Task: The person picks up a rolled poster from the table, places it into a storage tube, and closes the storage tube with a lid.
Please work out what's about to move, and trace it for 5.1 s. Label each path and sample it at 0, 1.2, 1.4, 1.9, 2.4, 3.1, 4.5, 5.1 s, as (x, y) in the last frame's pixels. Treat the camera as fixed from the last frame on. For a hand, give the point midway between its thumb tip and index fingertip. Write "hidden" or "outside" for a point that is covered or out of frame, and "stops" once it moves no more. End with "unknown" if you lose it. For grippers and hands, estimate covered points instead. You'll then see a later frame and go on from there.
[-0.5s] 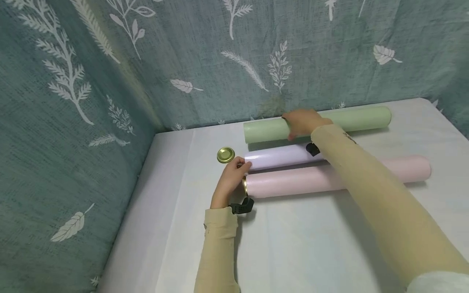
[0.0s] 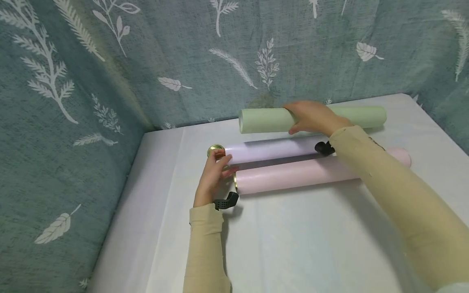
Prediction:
green storage tube: (314, 119) (340, 135) (344, 136) stops
rolled lavender poster: (280, 149) (251, 148) (244, 151) (234, 150) (225, 151) (217, 150) (213, 155) (214, 154)
left hand: (222, 153) (196, 147) (192, 150) (190, 151) (190, 152) (185, 156) (176, 162) (179, 159)
right hand: (278, 122) (302, 138) stops

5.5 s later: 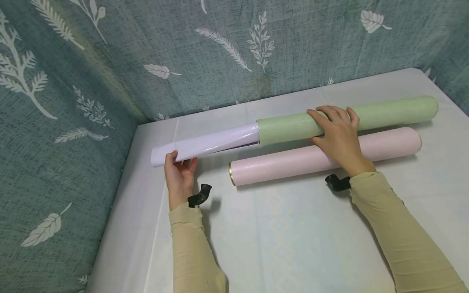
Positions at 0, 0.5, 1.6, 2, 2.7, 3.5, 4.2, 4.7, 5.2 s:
rolled lavender poster: (207, 144) (204, 142) (204, 141) (204, 141) (207, 140) (215, 138) (226, 137) (233, 137) (247, 135)
left hand: (172, 150) (172, 144) (181, 142) (182, 142) (185, 142) (187, 138) (184, 140) (186, 137) (197, 137)

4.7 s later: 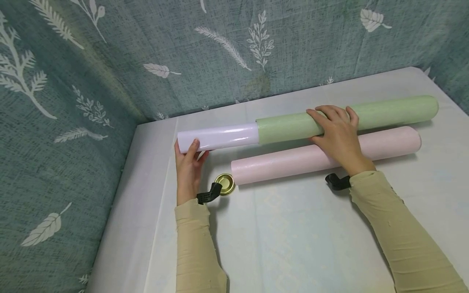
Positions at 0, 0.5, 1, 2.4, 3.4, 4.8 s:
rolled lavender poster: (233, 136) (247, 134) (253, 134) (248, 135) hidden hidden
left hand: (186, 137) (197, 136) (205, 135) (229, 132) (249, 138) (208, 145)

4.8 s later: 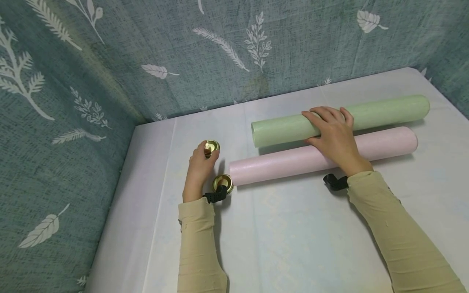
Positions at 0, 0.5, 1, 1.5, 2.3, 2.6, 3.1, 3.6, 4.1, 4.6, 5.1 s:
green storage tube: hidden (340, 121) hidden hidden (341, 121) (339, 121) (336, 121) (333, 121) (330, 121) (331, 121) (317, 122)
gold metal lid: (212, 148) (212, 156) (212, 159) (208, 153) (215, 149) (223, 147) (241, 140) (246, 140) (247, 139) (247, 138) (235, 138)
left hand: (206, 146) (208, 154) (208, 157) (206, 151) (213, 153) (219, 141) (236, 136) (242, 135) (245, 137) (245, 135) (233, 139)

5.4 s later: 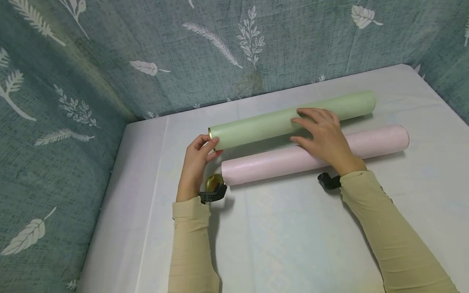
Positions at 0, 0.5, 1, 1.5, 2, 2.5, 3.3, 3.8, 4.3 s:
gold metal lid: (215, 183) (215, 183) (215, 183) (215, 183) (216, 185) (217, 181) (209, 174) (203, 169) (217, 169)
left hand: (211, 140) (204, 142) (202, 141) (201, 156) (214, 179) (215, 179) (207, 177) (201, 174) (214, 165)
right hand: (285, 131) (285, 133) (285, 134) (271, 146) (265, 158) (267, 160) stops

